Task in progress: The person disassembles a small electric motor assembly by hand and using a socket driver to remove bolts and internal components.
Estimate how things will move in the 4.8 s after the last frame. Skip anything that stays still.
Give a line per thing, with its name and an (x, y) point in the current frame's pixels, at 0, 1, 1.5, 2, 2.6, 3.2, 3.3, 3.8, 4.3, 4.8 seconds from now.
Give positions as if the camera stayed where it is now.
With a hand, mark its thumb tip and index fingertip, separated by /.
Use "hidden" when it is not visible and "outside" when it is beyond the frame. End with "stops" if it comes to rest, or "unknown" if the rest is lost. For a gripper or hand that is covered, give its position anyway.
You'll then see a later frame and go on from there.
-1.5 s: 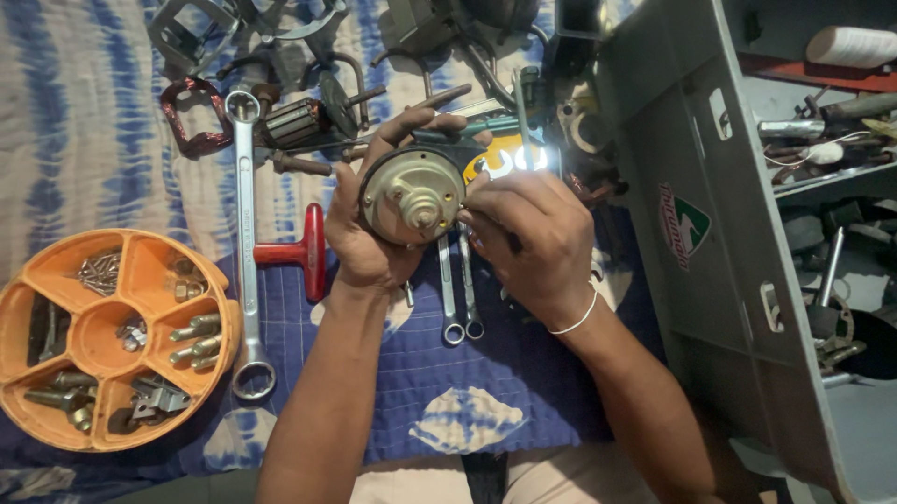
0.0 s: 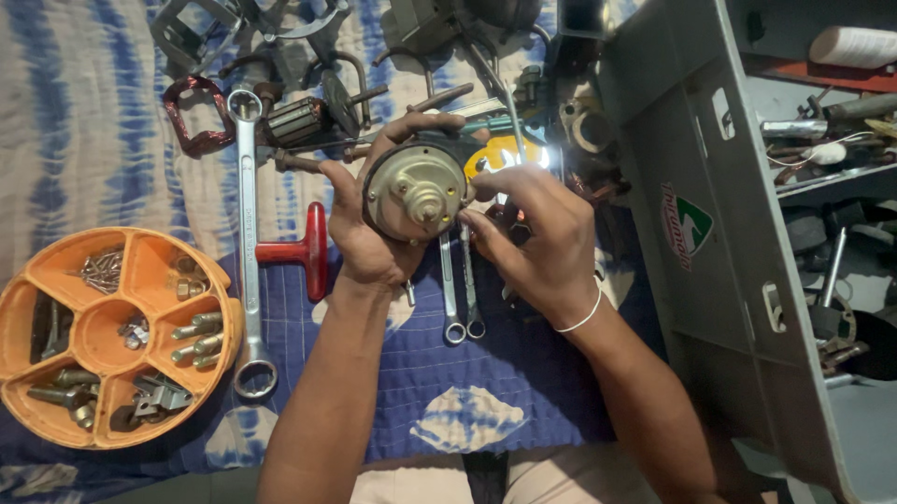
right hand: (466, 215)/(478, 183) (462, 219)/(472, 188) (465, 214)/(479, 182) (472, 211)/(471, 194) (479, 203)/(469, 193) (465, 214)/(468, 196) (465, 214)/(467, 198) (467, 208)/(473, 191) stops

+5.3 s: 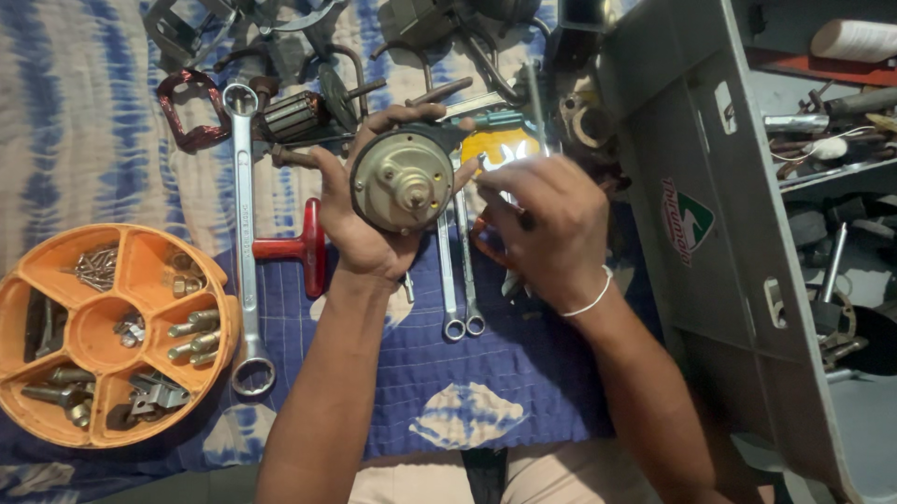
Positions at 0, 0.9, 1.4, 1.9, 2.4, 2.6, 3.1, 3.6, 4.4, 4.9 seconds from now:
round metal motor assembly: (402, 182) (365, 169) (363, 162) (400, 178) (389, 165) (389, 164) (402, 172) (418, 180) (423, 187) (417, 183)
T-shaped metal socket driver: (541, 143) (599, 89) (600, 165) (486, 255) (507, 207) (511, 208) (488, 204) (489, 201) (494, 213) (494, 196)
left hand: (307, 152)/(416, 126) (267, 154)/(359, 103) (288, 154)/(332, 83) (338, 149)/(380, 88) (318, 133)/(392, 104) (315, 133)/(387, 106) (330, 134)/(405, 120) (357, 147)/(426, 130) (378, 154)/(439, 146) (363, 148)/(425, 132)
right hand: (482, 196)/(485, 182) (522, 156)/(526, 116) (578, 191)/(598, 104) (490, 268)/(484, 223) (513, 217)/(517, 163) (519, 217)/(525, 161) (500, 205)/(522, 162) (506, 199)/(525, 159) (501, 211)/(527, 195) (522, 299)/(523, 162)

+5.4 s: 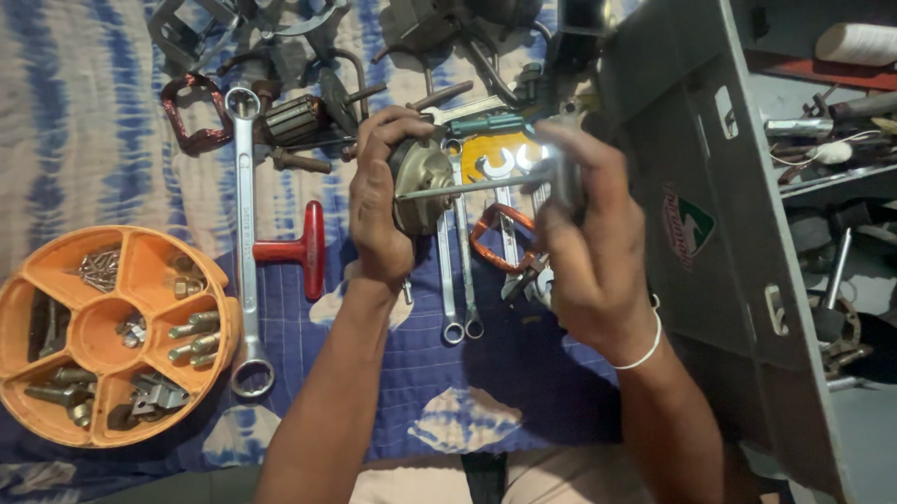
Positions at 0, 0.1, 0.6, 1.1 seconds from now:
T-shaped metal socket driver: (502, 182) (479, 195) (488, 206) (477, 206)
left hand: (372, 166)/(429, 134) (364, 157)/(420, 134) (354, 152)/(410, 131) (357, 159)/(413, 135)
right hand: (548, 192)/(539, 127) (537, 203)/(559, 147) (540, 259)/(565, 133) (520, 197)/(543, 134)

